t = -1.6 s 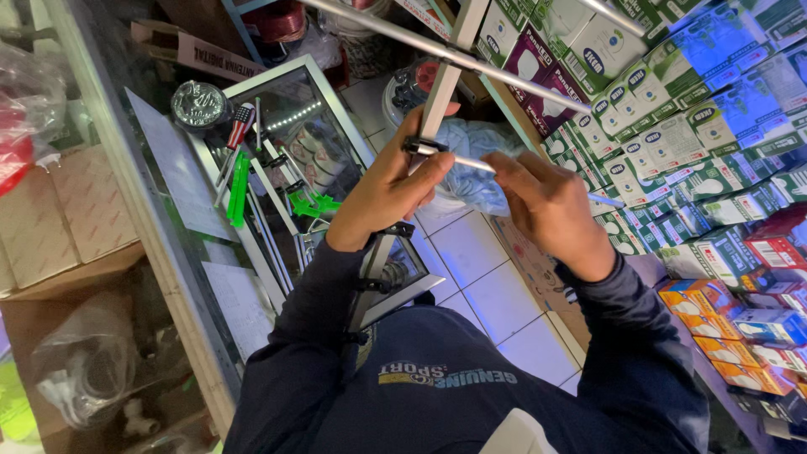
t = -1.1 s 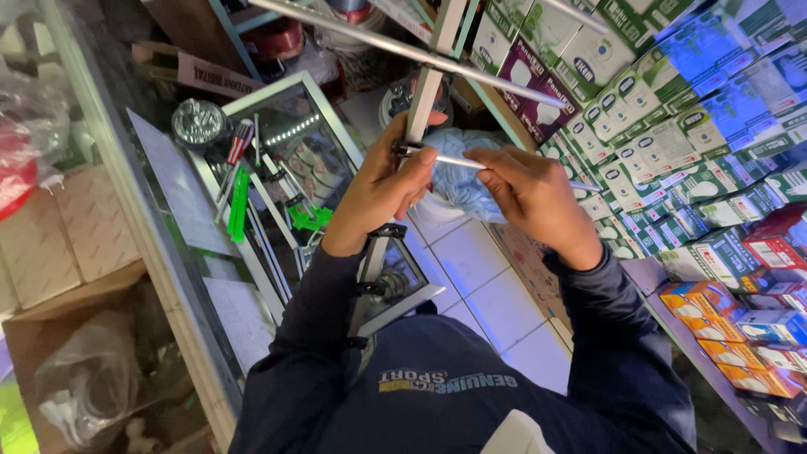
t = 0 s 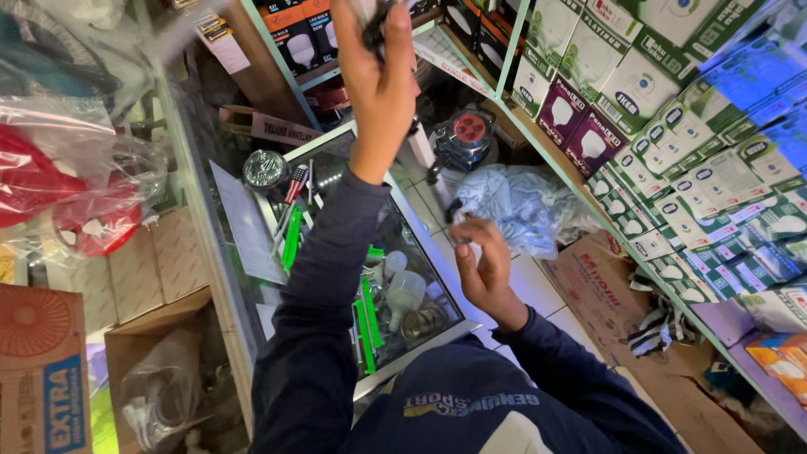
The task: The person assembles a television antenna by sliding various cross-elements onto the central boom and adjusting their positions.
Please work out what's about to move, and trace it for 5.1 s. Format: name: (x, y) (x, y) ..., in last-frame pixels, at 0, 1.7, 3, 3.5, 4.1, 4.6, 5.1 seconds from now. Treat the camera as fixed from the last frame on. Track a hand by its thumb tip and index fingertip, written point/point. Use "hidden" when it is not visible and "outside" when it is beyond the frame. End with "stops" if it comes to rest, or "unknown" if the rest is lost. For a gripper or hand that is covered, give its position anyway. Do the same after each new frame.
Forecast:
antenna boom with black clips: (382, 44) (339, 174) (452, 124) (443, 151) (438, 166) (433, 184) (429, 196)
thin aluminium rod: hidden (384, 108) (539, 157) (532, 178) (512, 189) (508, 203) (508, 217)
left hand: (399, 20)/outside (352, 175)/(367, 158) (456, 139)/(456, 84) (444, 169)/(448, 124) (449, 119)/(471, 81) (461, 131)/(447, 51) (456, 148)/(450, 59)
right hand: (458, 243)/(456, 225) (445, 88)/(403, 69) (526, 166)/(517, 152) (511, 180)/(506, 166) (505, 192)/(498, 182) (499, 206)/(480, 188) (494, 224)/(475, 212)

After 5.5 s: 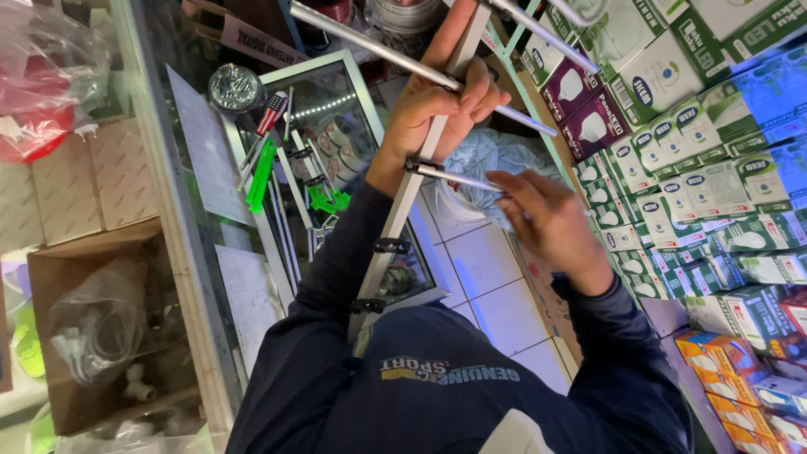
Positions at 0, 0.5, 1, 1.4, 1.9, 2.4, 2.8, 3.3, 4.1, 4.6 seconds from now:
thin aluminium rod: (504, 190) (510, 195) (495, 188) (495, 187) (475, 184) (453, 177) (435, 173) (420, 173) (402, 168) (406, 166)
left hand: (459, 109)/outside (476, 111)/(487, 5) (441, 106)/outside (453, 111)/outside (454, 108)/(461, 1) (467, 113)/(473, 11) (469, 114)/(477, 14) (446, 113)/(452, 13) (446, 110)/(451, 11) (457, 113)/(462, 13)
right hand: (499, 200)/(497, 183) (507, 197)/(509, 198) (522, 191)/(524, 186) (514, 194)/(515, 195) (509, 196)/(511, 200) (491, 193)/(498, 196) (480, 192)/(486, 187) (526, 199)/(526, 198) (511, 194)/(512, 200) (510, 197)/(509, 202)

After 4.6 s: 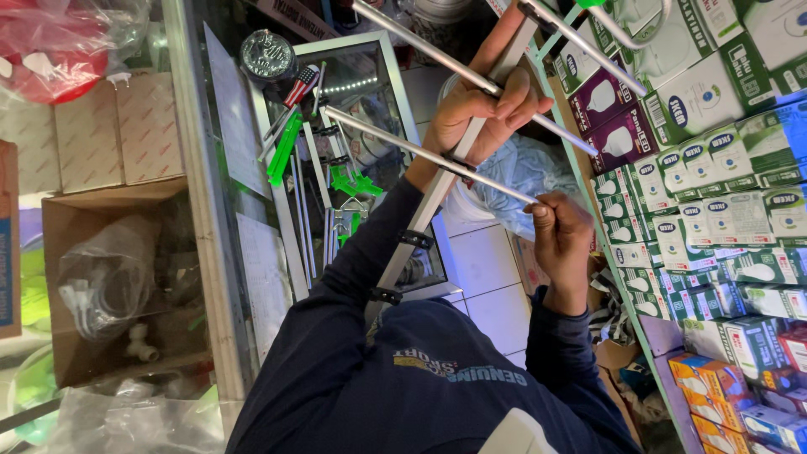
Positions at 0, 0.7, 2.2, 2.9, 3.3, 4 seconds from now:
antenna boom with black clips: (459, 158) (469, 160) (440, 147) (399, 104) (434, 54) (477, 6)
thin aluminium rod: (435, 158) (442, 159) (428, 155) (393, 101) (418, 46) (485, 6)
left hand: (501, 109)/(523, 8) (510, 120)/(539, 7) (464, 96)/(482, 1) (422, 56)/outside outside unknown
right hand: (536, 201)/(533, 206) (541, 206)/(530, 203) (637, 203)/(632, 135) (456, 225)/(456, 201) (371, 293)/(348, 245) (433, 260)/(428, 221)

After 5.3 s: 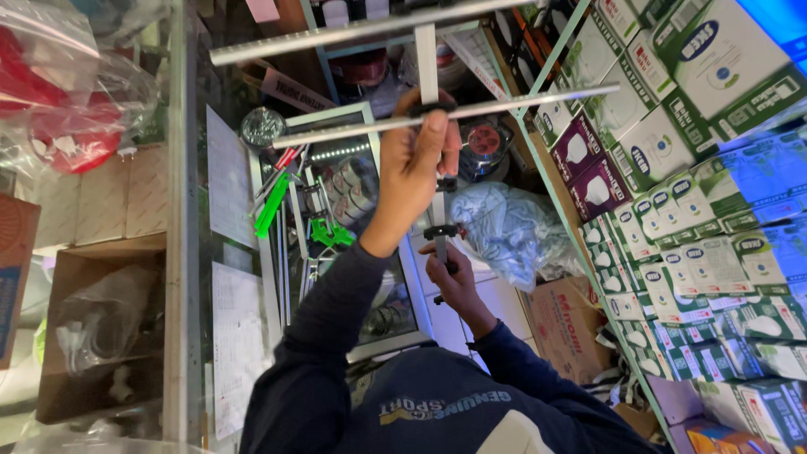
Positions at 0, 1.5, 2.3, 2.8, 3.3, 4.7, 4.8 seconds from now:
antenna boom with black clips: (431, 111) (424, 123) (320, 211) (318, 220) (316, 228) (307, 213) (306, 213)
thin aluminium rod: hidden hidden (303, 300) (303, 300) (303, 300) (313, 285) (312, 284)
left hand: (439, 117)/(447, 96) (395, 188)/(408, 185) (330, 177)/(330, 190) unknown
right hand: (432, 258)/(423, 254) (386, 298)/(379, 270) (411, 273)/(410, 261) (321, 280)/(323, 276) (308, 307)/(308, 300) (311, 305)/(318, 302) (311, 303)/(317, 301)

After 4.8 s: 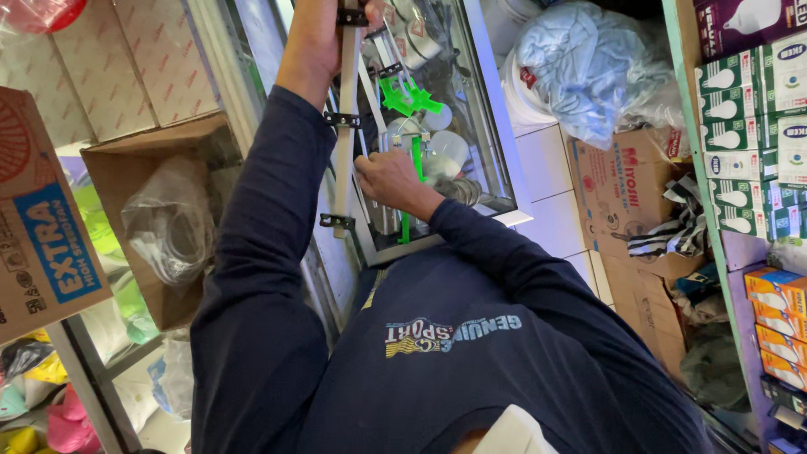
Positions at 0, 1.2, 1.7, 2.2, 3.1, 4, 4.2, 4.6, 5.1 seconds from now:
antenna boom with black clips: (351, 63) (417, 40) (418, 41) (425, 22) (434, 4) outside outside outside outside
thin aluminium rod: (383, 183) (554, 118) (578, 102) (525, 107) (506, 127) (568, 129) (581, 136) (635, 147) (567, 125)
left hand: outside/(363, 1) (424, 43)/(433, 25) (426, 45)/(430, 28) (432, 28)/(440, 6) (445, 15)/(449, 6) (452, 14)/(461, 8) (460, 21)/(472, 7) (484, 36)/(501, 8) (480, 16)/outside
right hand: (360, 174)/(367, 172) (463, 182)/(449, 163) (479, 163)/(467, 145) (503, 150)/(512, 126) (536, 98)/(554, 72) (681, 19)/outside unknown

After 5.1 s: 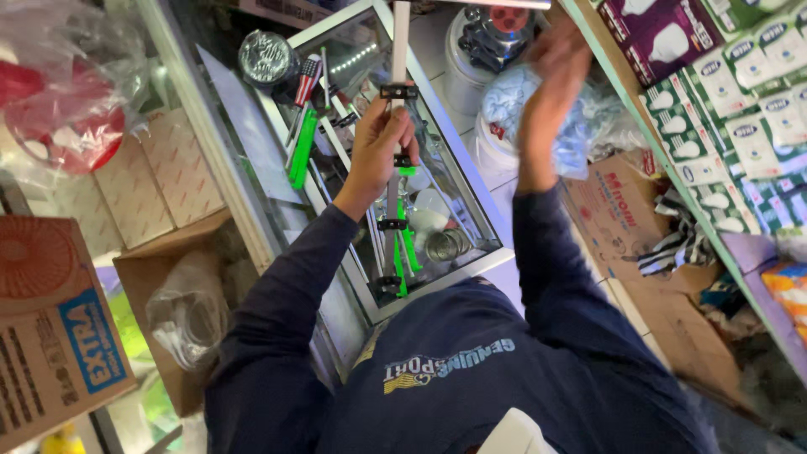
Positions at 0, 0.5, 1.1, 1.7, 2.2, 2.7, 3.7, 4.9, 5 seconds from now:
antenna boom with black clips: (398, 73) (372, 94) (376, 93) (388, 97) (389, 93) stops
thin aluminium rod: (492, 3) hidden hidden (507, 11) (494, 14) (505, 14) (489, 26) (481, 21) (479, 27)
thin aluminium rod: (435, 180) (417, 177) (487, 123) (494, 136) (498, 137) (517, 131) (505, 135) (489, 122) (492, 123)
left hand: (404, 110)/(412, 84) (381, 108)/(386, 99) (387, 115)/(394, 102) (388, 115)/(397, 127) (389, 112)/(395, 124) (392, 114)/(397, 107) (397, 115)/(398, 115) stops
right hand: (549, 74)/(567, 53) (443, 205)/(439, 187) (508, 138)/(500, 123) (516, 145)/(507, 132) (516, 144)/(506, 131) (530, 134)/(515, 121) (514, 136)/(513, 133) (494, 121)/(498, 122) (495, 120)/(500, 122)

